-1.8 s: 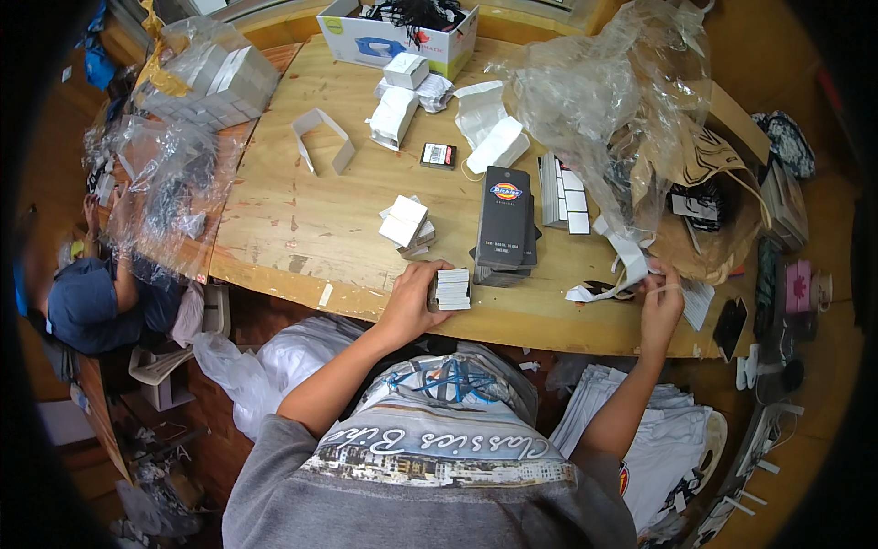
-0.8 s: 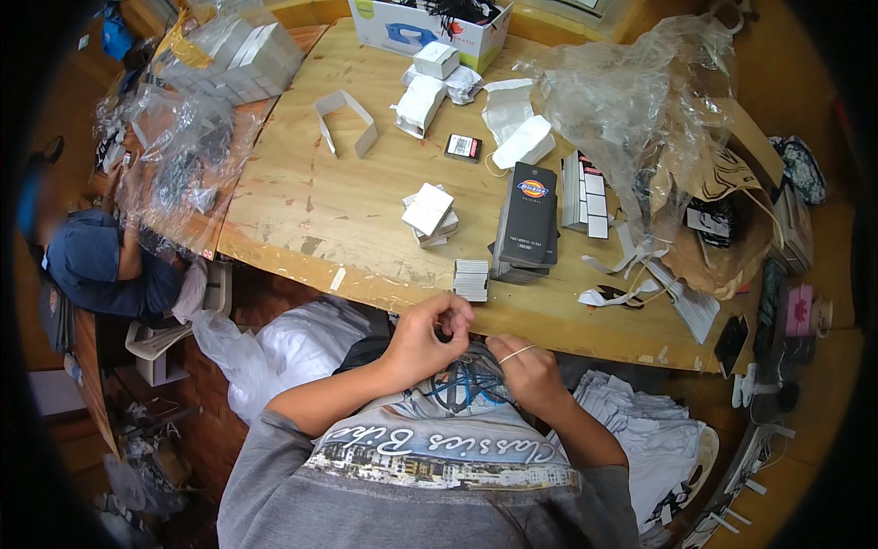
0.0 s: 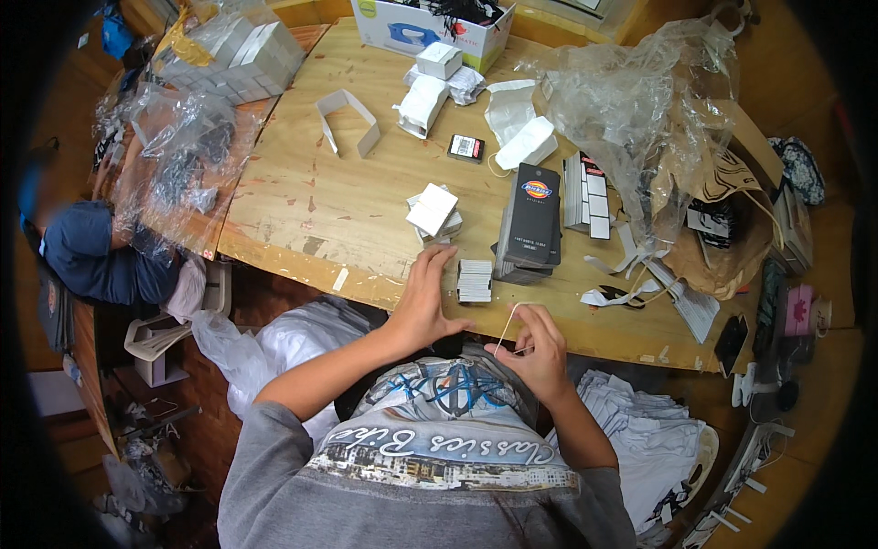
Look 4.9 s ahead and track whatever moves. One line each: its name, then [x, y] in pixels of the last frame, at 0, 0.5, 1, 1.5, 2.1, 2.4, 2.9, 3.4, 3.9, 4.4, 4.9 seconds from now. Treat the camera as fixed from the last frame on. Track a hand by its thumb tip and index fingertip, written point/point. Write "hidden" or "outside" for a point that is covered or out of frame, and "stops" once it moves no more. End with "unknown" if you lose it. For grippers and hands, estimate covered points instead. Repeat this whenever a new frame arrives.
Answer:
stack of small white tags: [475, 280] [485, 315] [460, 296] [468, 263] [448, 246] [473, 304] [479, 356] [462, 352] [472, 339] [459, 321] [444, 309]
rubber band: [508, 327] [485, 313] [479, 320] [470, 346] [520, 336] [518, 335] [508, 360] [493, 351] [488, 345] [468, 326] [433, 302]
left hand: [468, 319]/[454, 255] [475, 335]/[486, 283] [457, 333]/[460, 264] [463, 286]/[467, 242] [469, 283]/[428, 211] [455, 326]/[466, 296] [443, 371]/[482, 367] [435, 373]/[479, 368] [443, 358]/[482, 346] [432, 332]/[461, 308] [442, 346]/[447, 271]
right hand: [492, 350]/[511, 309] [479, 339]/[495, 283] [490, 355]/[504, 317] [483, 399]/[459, 389] [581, 357]/[509, 265] [537, 354]/[497, 273] [518, 385]/[476, 306] [499, 366]/[461, 304] [470, 365]/[465, 302] [482, 367]/[463, 284] [432, 358]/[442, 298]

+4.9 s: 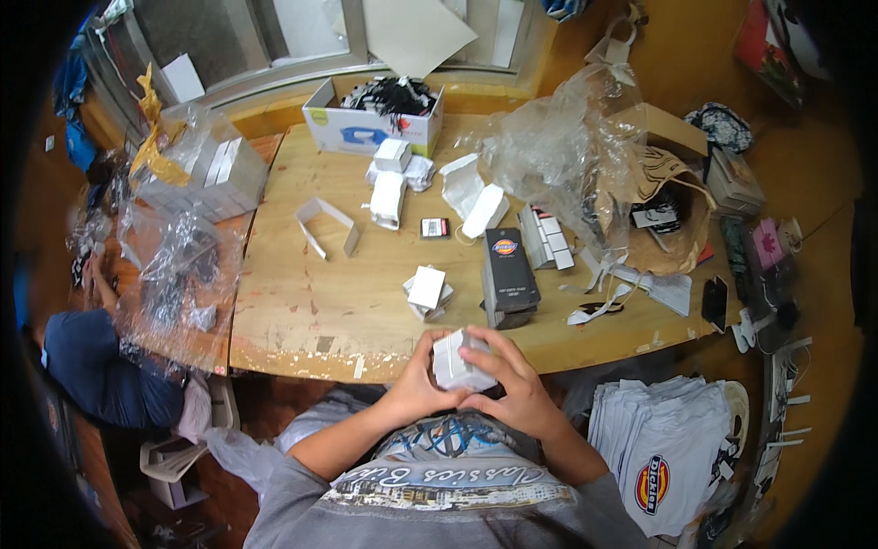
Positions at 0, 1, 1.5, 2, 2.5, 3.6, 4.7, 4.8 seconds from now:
stack of small white tags: [462, 361] [533, 344] [657, 182] hidden hidden hidden hidden hidden
rubber band: [451, 360] [595, 237] [649, 181] hidden hidden hidden hidden hidden
large clear plastic bag: [562, 158] [562, 158] [562, 158] [540, 154] [539, 152] [538, 156] [552, 150] [554, 150]
left hand: [469, 393]/[453, 333] [497, 325]/[523, 321] [554, 261]/[537, 217] [499, 197]/[506, 158] [532, 158]/[532, 140] [522, 173]/[511, 123] [533, 164]/[524, 121] [531, 164]/[523, 120]
right hand: [464, 405]/[460, 352] [536, 359]/[528, 349] [651, 200]/[672, 157] [562, 161]/[547, 142] [568, 172]/[554, 160] [519, 181]/[510, 163] [544, 152]/[533, 145] [546, 152]/[534, 145]

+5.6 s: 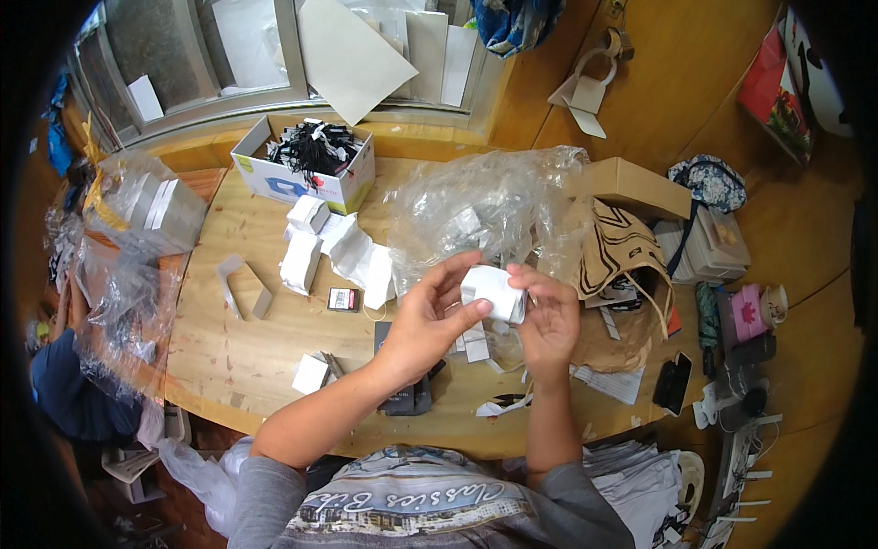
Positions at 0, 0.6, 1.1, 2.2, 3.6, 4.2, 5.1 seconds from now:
paper-wrapped bundle of tags: [492, 294] [486, 336] [480, 344] [474, 361] [461, 353] [450, 352] [453, 360]
left hand: [488, 308]/[474, 254] [485, 370]/[481, 301] [480, 377]/[478, 312] [459, 398]/[463, 383] [493, 382]/[460, 309] [473, 378]/[449, 311] [445, 364]/[411, 294]
right hand: [509, 311]/[531, 288] [508, 368]/[540, 320] [508, 368]/[522, 327] [492, 375]/[509, 376] [494, 378]/[504, 351] [475, 387]/[485, 360] [472, 381]/[482, 334]

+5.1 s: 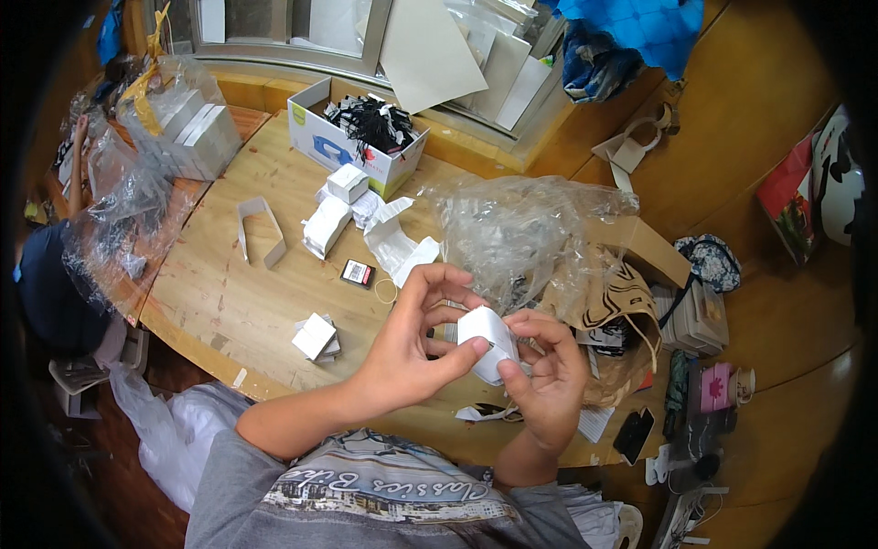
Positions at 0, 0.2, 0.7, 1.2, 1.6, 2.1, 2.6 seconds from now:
paper-wrapped bundle of tags: [487, 343] [487, 353] [485, 357] [477, 354] [469, 350] [479, 349] [475, 364]
left hand: [481, 345]/[464, 275] [472, 344]/[464, 283] [457, 368]/[466, 296] [452, 381]/[464, 336] [446, 379]/[455, 348] [448, 383]/[452, 363] [456, 392]/[466, 351]
right hand: [497, 367]/[517, 326] [495, 369]/[513, 322] [491, 371]/[503, 314] [483, 379]/[494, 340] [476, 378]/[490, 351] [474, 376]/[492, 366] [479, 388]/[488, 361]

